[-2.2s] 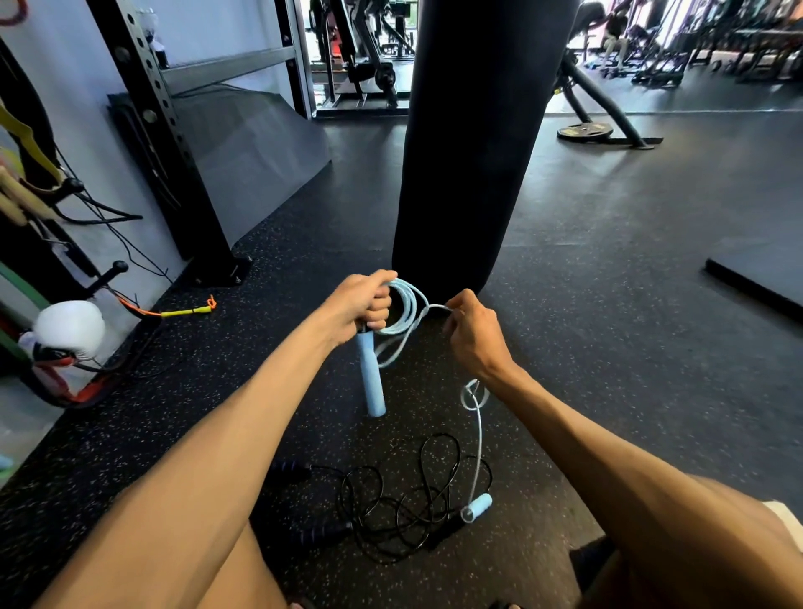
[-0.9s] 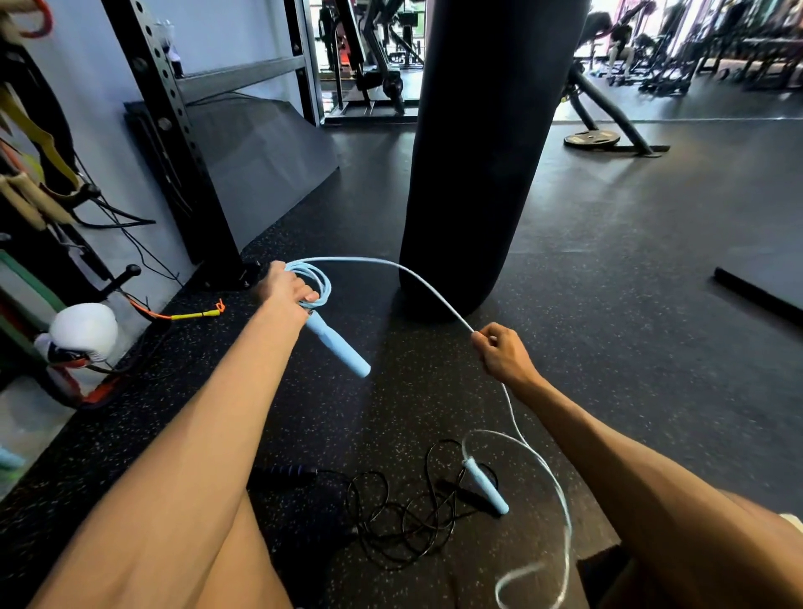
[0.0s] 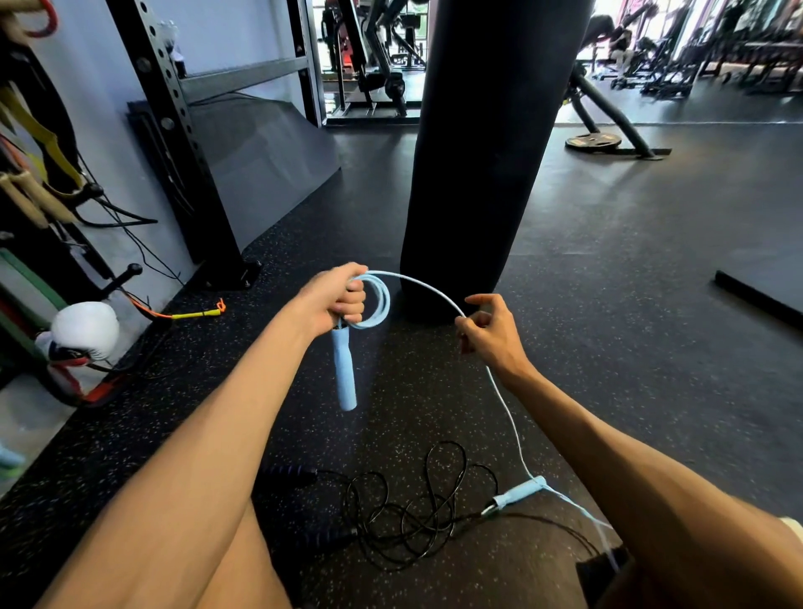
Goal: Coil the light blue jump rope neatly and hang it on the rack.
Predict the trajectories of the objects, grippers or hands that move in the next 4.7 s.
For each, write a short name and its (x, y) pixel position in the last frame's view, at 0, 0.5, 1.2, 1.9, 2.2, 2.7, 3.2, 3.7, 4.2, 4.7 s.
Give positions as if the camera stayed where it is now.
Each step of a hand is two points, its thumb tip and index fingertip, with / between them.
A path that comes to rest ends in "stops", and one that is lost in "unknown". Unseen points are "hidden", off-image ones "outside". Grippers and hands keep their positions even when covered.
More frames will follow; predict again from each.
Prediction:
light blue jump rope: (379, 306) (414, 297) (392, 275) (439, 340) (436, 292) (396, 285) (437, 319) (450, 335) (398, 316) (390, 318)
left hand: (365, 271)/(346, 284) (388, 260)/(393, 271) (401, 280)/(400, 294) (436, 300)/(423, 320) (408, 256)/(412, 272) (390, 251)/(401, 263) (437, 311)/(427, 331) (439, 287)/(431, 314) (383, 279)/(396, 287) (383, 285)/(389, 294)
right hand: (461, 320)/(468, 302) (450, 330)/(451, 332) (428, 330)/(426, 338) (458, 292)/(456, 295) (461, 309)/(461, 315) (433, 342)/(438, 347) (455, 291)/(449, 326) (480, 283)/(473, 310) (434, 368)/(442, 366) (417, 363)/(421, 378)

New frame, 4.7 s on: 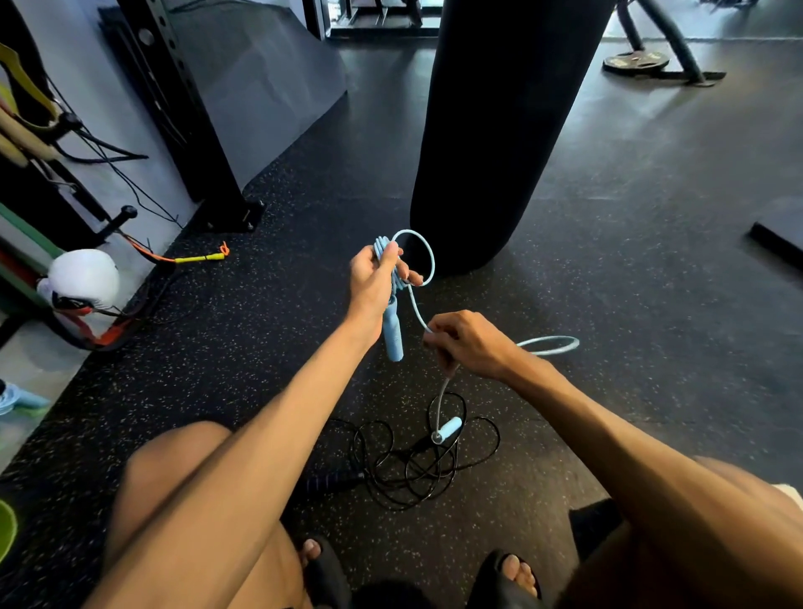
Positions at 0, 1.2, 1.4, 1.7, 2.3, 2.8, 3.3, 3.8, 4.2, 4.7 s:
light blue jump rope: (399, 284) (432, 310) (407, 285) (360, 288) (333, 266) (352, 290) (430, 317) (401, 313) (402, 317) (435, 331)
left hand: (393, 247)/(398, 257) (418, 268)/(401, 289) (371, 248)/(372, 265) (336, 249)/(341, 258) (275, 254)/(279, 257) (346, 259)/(344, 267) (433, 297)/(429, 310) (386, 268)/(388, 276) (411, 276)/(412, 286) (438, 295)/(432, 315)
right hand: (427, 332)/(430, 347) (488, 314)/(480, 289) (491, 330)/(483, 319) (455, 337)/(448, 346) (480, 334)/(474, 346) (471, 332)/(475, 326) (464, 297)/(460, 261) (463, 324)/(456, 301) (460, 307)/(455, 274) (458, 294)/(454, 294)

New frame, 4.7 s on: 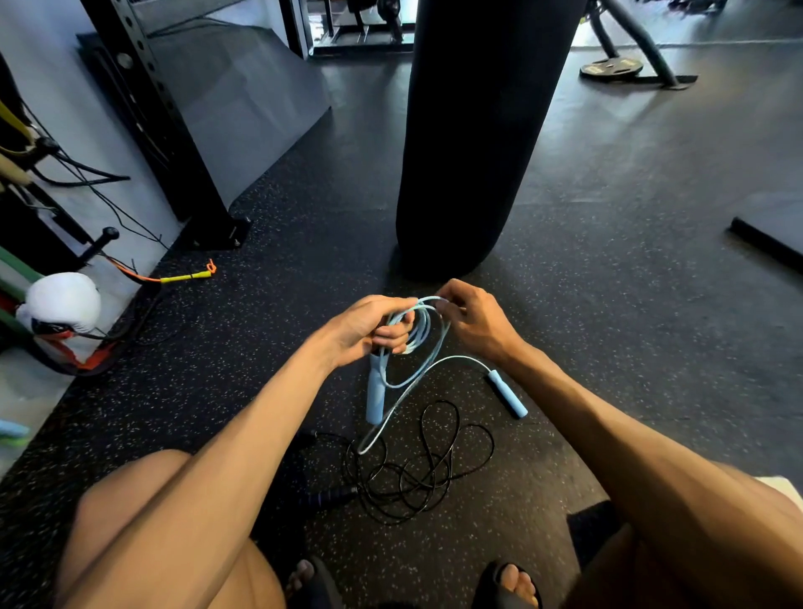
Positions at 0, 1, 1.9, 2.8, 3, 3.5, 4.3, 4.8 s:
light blue jump rope: (417, 339) (355, 313) (400, 338) (390, 304) (405, 311) (358, 287) (409, 330) (413, 286)
left hand: (418, 303)/(412, 323) (338, 261)/(352, 274) (417, 314)/(407, 340) (384, 280)/(387, 303) (390, 271)/(391, 293) (335, 245)/(352, 250) (413, 302)/(410, 332) (390, 256)/(397, 270)
right hand: (439, 301)/(435, 301) (483, 303)/(471, 303) (432, 314)/(423, 284) (446, 290)/(451, 304) (447, 295)/(451, 298) (422, 346)/(428, 346) (434, 288)/(434, 299) (437, 303)/(441, 304)

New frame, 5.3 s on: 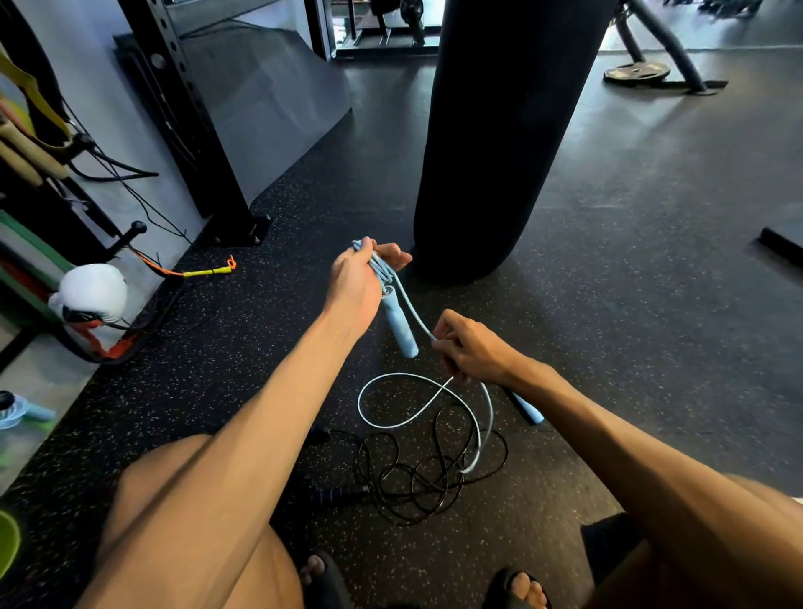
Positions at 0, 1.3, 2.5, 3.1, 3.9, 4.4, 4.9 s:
light blue jump rope: (389, 284) (432, 287) (422, 323) (444, 296) (405, 268) (452, 321) (421, 274)
left hand: (370, 244)/(390, 251) (409, 252)/(411, 265) (431, 302)/(429, 328) (419, 260)/(431, 276) (414, 274)/(416, 288) (456, 299)/(455, 329) (403, 238)/(409, 248)
right hand: (434, 338)/(439, 337) (461, 315)/(461, 316) (449, 297)/(454, 307) (464, 298)/(469, 304) (437, 319)/(440, 336) (466, 286)/(468, 293) (462, 320)/(468, 319)

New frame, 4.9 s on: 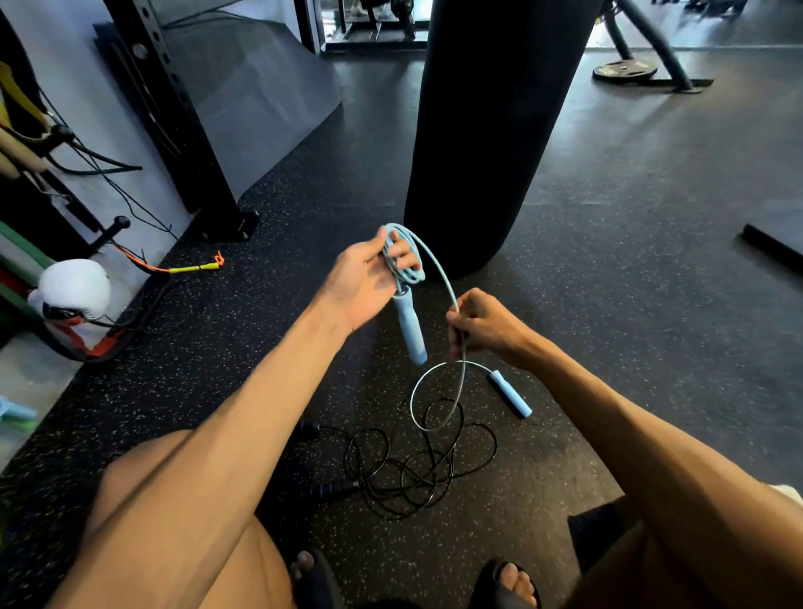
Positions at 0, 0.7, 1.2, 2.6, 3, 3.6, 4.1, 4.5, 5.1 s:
light blue jump rope: (408, 269) (380, 250) (430, 312) (407, 287) (434, 323) (406, 259) (375, 245) (415, 280) (433, 310)
left hand: (390, 232)/(395, 242) (398, 261)/(394, 270) (432, 287)/(429, 316) (414, 284)/(414, 307) (438, 284)/(434, 319) (374, 229)/(390, 245) (378, 234)/(388, 250) (421, 282)/(416, 303) (422, 272)/(417, 296)
right hand: (449, 315)/(455, 313) (424, 308)/(428, 316) (443, 282)/(456, 284) (438, 296)/(438, 307) (442, 279)/(454, 284) (442, 323)/(450, 321) (420, 337)/(427, 345) (431, 302)/(434, 314) (458, 275)/(459, 295)

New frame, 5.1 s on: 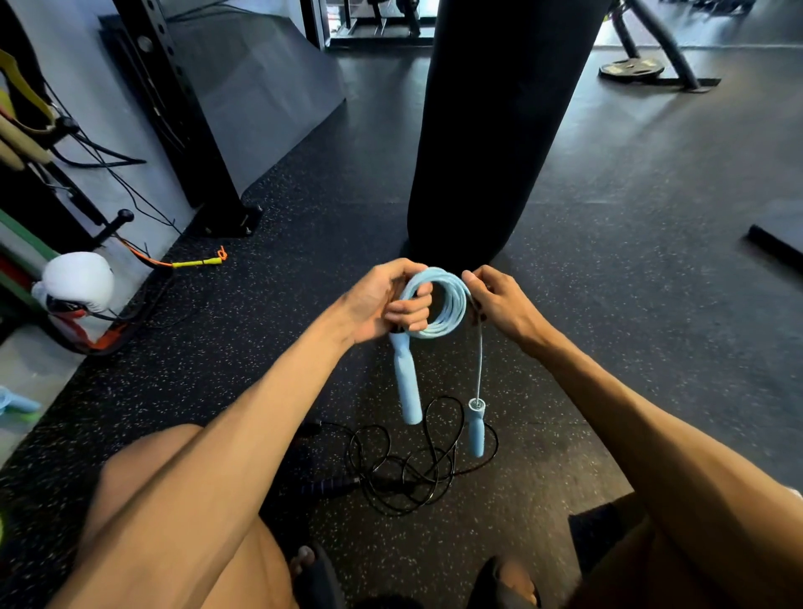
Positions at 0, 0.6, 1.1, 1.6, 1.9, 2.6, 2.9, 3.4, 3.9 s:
light blue jump rope: (438, 306) (408, 271) (397, 242) (420, 308) (379, 344) (137, 362) (47, 382) (4, 375) outside
left hand: (428, 268)/(423, 292) (403, 233)/(415, 244) (423, 255)/(417, 262) (426, 307)/(407, 326) (390, 304)/(380, 332) (151, 317)/(156, 355) (48, 353)/(57, 372) outside outside
right hand: (464, 272)/(464, 292) (439, 331)/(444, 335) (427, 314)/(430, 325) (434, 318)/(435, 299) (392, 315)/(391, 310) (176, 335)/(183, 336) (83, 363)/(86, 364) (20, 363)/(24, 360) outside

